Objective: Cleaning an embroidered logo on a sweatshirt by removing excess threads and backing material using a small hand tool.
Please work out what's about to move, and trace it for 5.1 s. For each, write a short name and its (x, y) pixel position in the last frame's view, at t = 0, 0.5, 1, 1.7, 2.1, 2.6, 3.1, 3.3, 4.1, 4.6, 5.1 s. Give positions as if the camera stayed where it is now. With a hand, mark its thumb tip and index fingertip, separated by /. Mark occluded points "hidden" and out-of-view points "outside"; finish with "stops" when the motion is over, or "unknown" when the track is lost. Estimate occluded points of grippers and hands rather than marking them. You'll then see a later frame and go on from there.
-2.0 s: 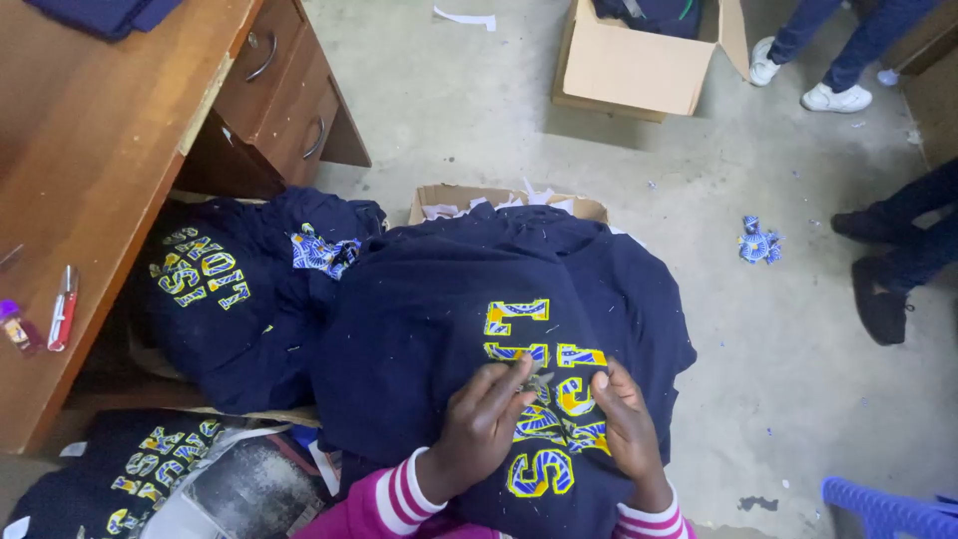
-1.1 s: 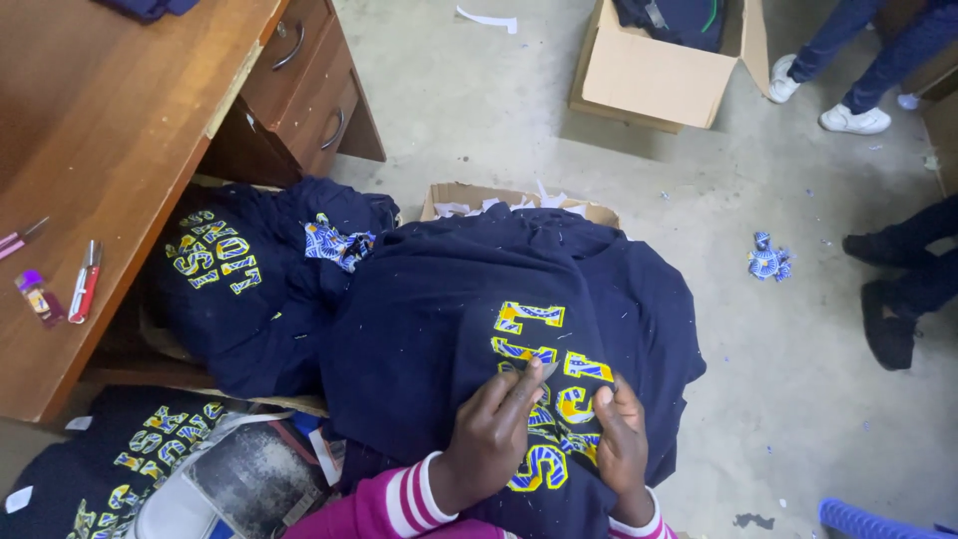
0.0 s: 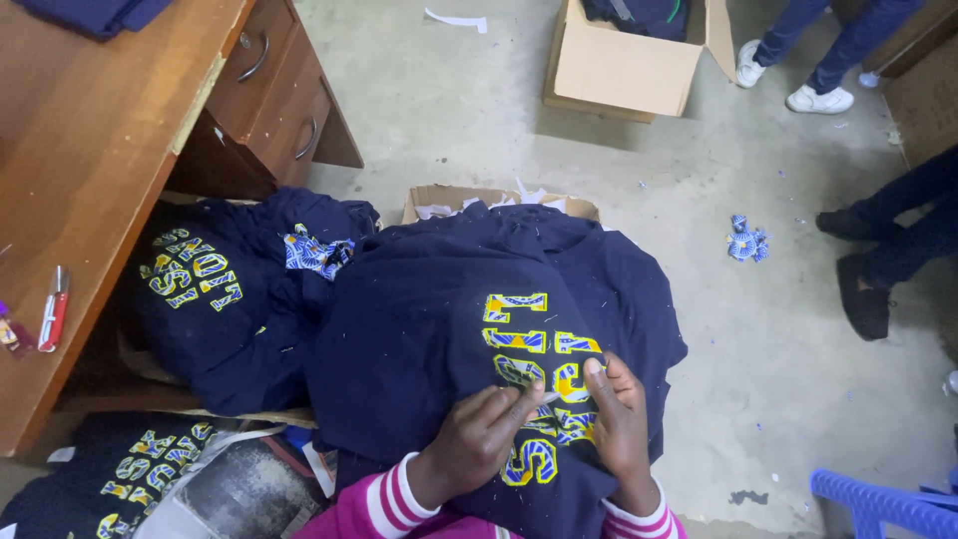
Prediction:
small metal thread snips: (540, 400) (544, 400) (542, 401) (557, 407) (549, 394) (549, 396) (571, 456) (583, 462) (586, 401) (595, 410) (590, 411)
left hand: (530, 409)/(540, 383) (534, 411)/(543, 385) (538, 412)/(538, 379) (539, 420)/(557, 394) (540, 412)/(550, 384) (534, 408)/(545, 384) (560, 468)/(577, 441) (570, 472)/(592, 447) (576, 411)/(585, 387) (586, 433)/(601, 399) (579, 427)/(586, 389)
right hand: (589, 363)/(571, 364) (591, 362)/(573, 360) (592, 363)/(573, 357) (587, 349)/(580, 370) (582, 355)/(567, 361) (583, 356)/(562, 355) (620, 422)/(582, 396) (631, 395)/(627, 358) (627, 361)/(600, 383) (648, 377)/(625, 413) (640, 380)/(619, 415)

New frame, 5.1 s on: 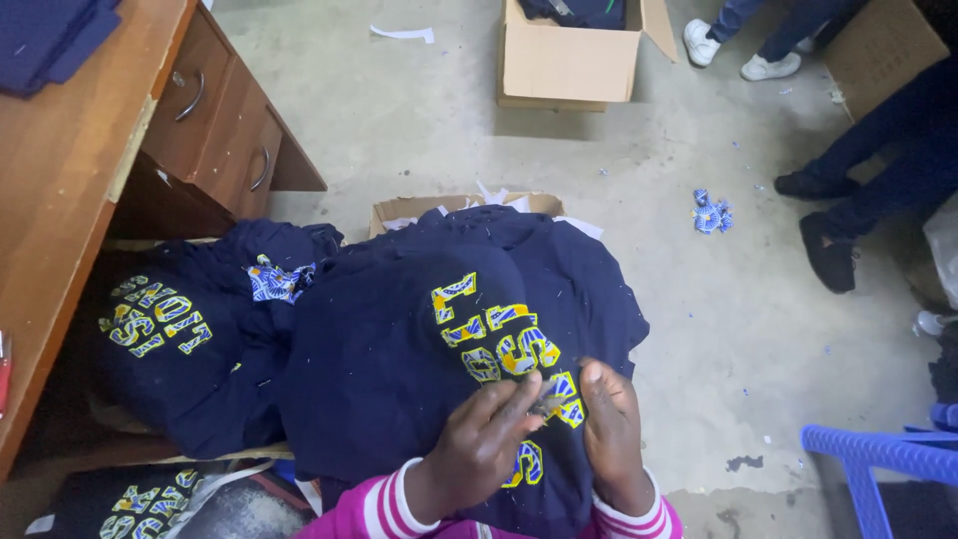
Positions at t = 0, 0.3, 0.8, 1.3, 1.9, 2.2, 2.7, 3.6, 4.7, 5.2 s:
small metal thread snips: (543, 401) (550, 407) (553, 412) (558, 409) (557, 409) (528, 387) (526, 418) (523, 471) hidden hidden
left hand: (536, 418)/(536, 380) (543, 418)/(542, 388) (548, 426)/(555, 393) (543, 421)/(556, 393) (548, 421)/(555, 396) (528, 413)/(529, 375) (533, 517)/(570, 534) (522, 454)/(553, 443) (491, 476)/(520, 473) (458, 478)/(491, 474)
right hand: (589, 364)/(575, 401) (585, 365)/(590, 404) (586, 364)/(598, 409) (585, 365)/(599, 410) (587, 364)/(602, 410) (593, 356)/(593, 401) (589, 398)/(573, 378) (584, 380)/(556, 371) (572, 375)/(589, 352) (550, 180)/(551, 161)

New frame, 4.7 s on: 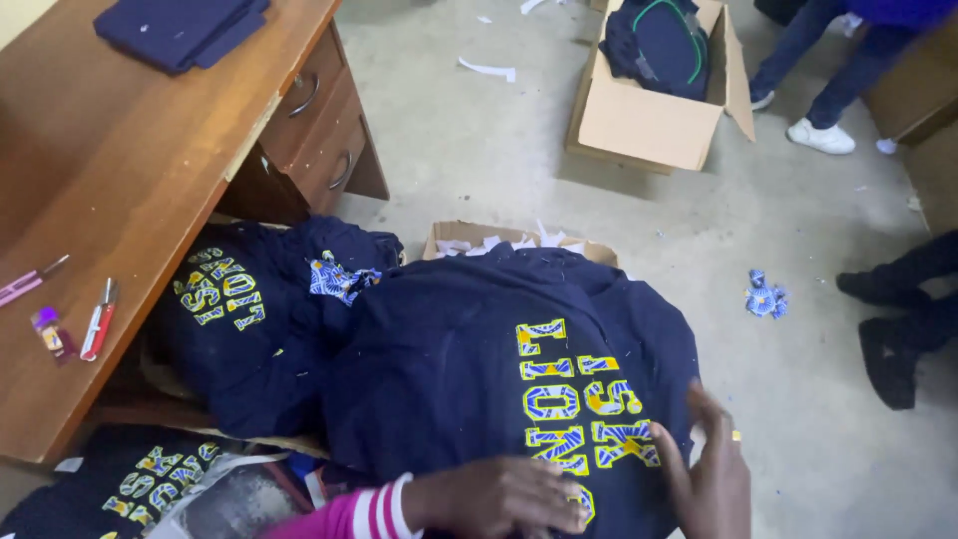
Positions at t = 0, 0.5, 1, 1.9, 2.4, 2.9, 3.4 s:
small metal thread snips: hidden hidden hidden hidden hidden (527, 454) (566, 462)
left hand: (541, 520)/(572, 524) (509, 514)/(538, 517) (509, 518)/(530, 518) (522, 511)/(543, 516) (523, 515)/(544, 527) (529, 464)/(539, 439) (555, 482)/(571, 449)
right hand: (635, 434)/(654, 414) (635, 233)/(638, 216) (639, 244)/(635, 230) (554, 329)/(567, 331) (534, 435)/(512, 396) (643, 414)/(651, 406) (588, 391)/(558, 387)

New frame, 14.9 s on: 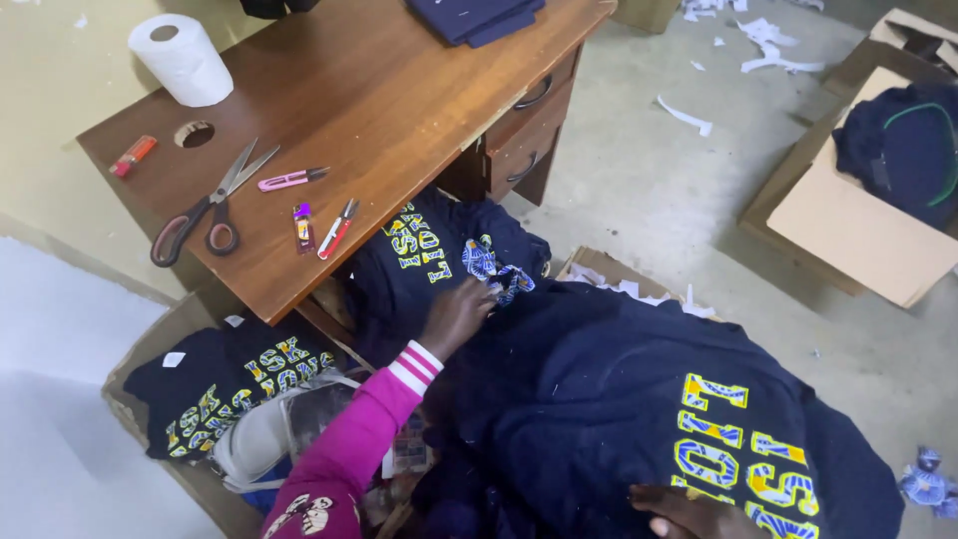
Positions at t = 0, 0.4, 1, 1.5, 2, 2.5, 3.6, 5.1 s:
small metal thread snips: hidden (453, 266) (492, 264) (431, 275) hidden hidden hidden hidden
navy ISK LIONS sweatshirt: (651, 422) (656, 431) (668, 453) (668, 453) (668, 453) (668, 453) hidden hidden
navy ISK LIONS sweatshirt: (416, 277) (428, 261) (513, 295) (572, 211) (643, 275) (746, 178) (688, 448) (712, 470)
left hand: (487, 309)/(484, 301) (454, 277)/(454, 279) (520, 258)/(525, 246) (452, 283)/(420, 244) (504, 238)/(517, 237) (471, 257)/(479, 258) outside (643, 518)/(623, 524)

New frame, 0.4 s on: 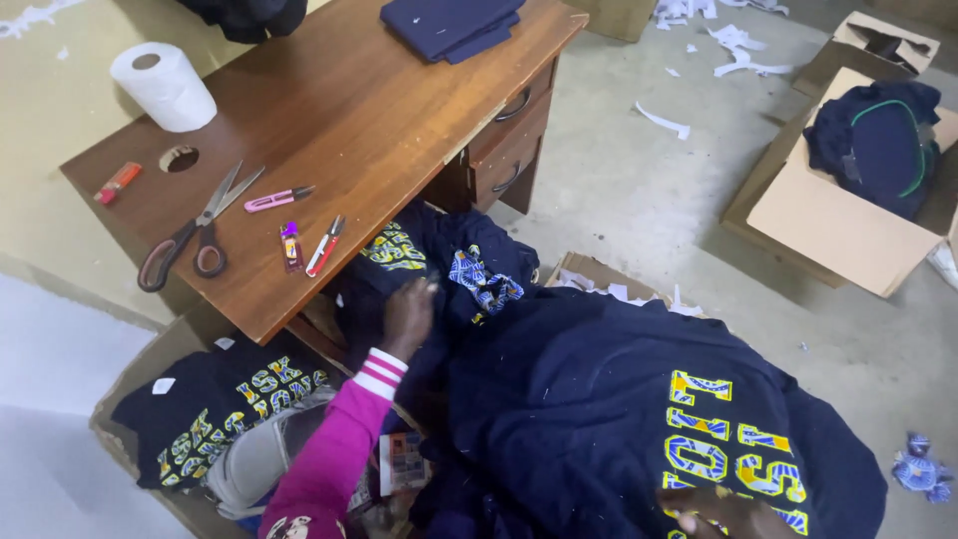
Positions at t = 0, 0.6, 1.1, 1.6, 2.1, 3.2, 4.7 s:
small metal thread snips: (430, 280) (462, 275) (408, 290) hidden hidden hidden hidden
navy ISK LIONS sweatshirt: (636, 428) (644, 449) (644, 449) (644, 449) (644, 449) hidden hidden
navy ISK LIONS sweatshirt: (404, 277) (486, 305) (539, 218) (614, 275) (701, 175) (669, 442) (693, 461)
left hand: (431, 291)/(432, 292) (489, 267)/(494, 256) (429, 297)/(394, 260) (477, 248)/(490, 247) (445, 269)/(454, 270) outside (629, 515)/(610, 524)

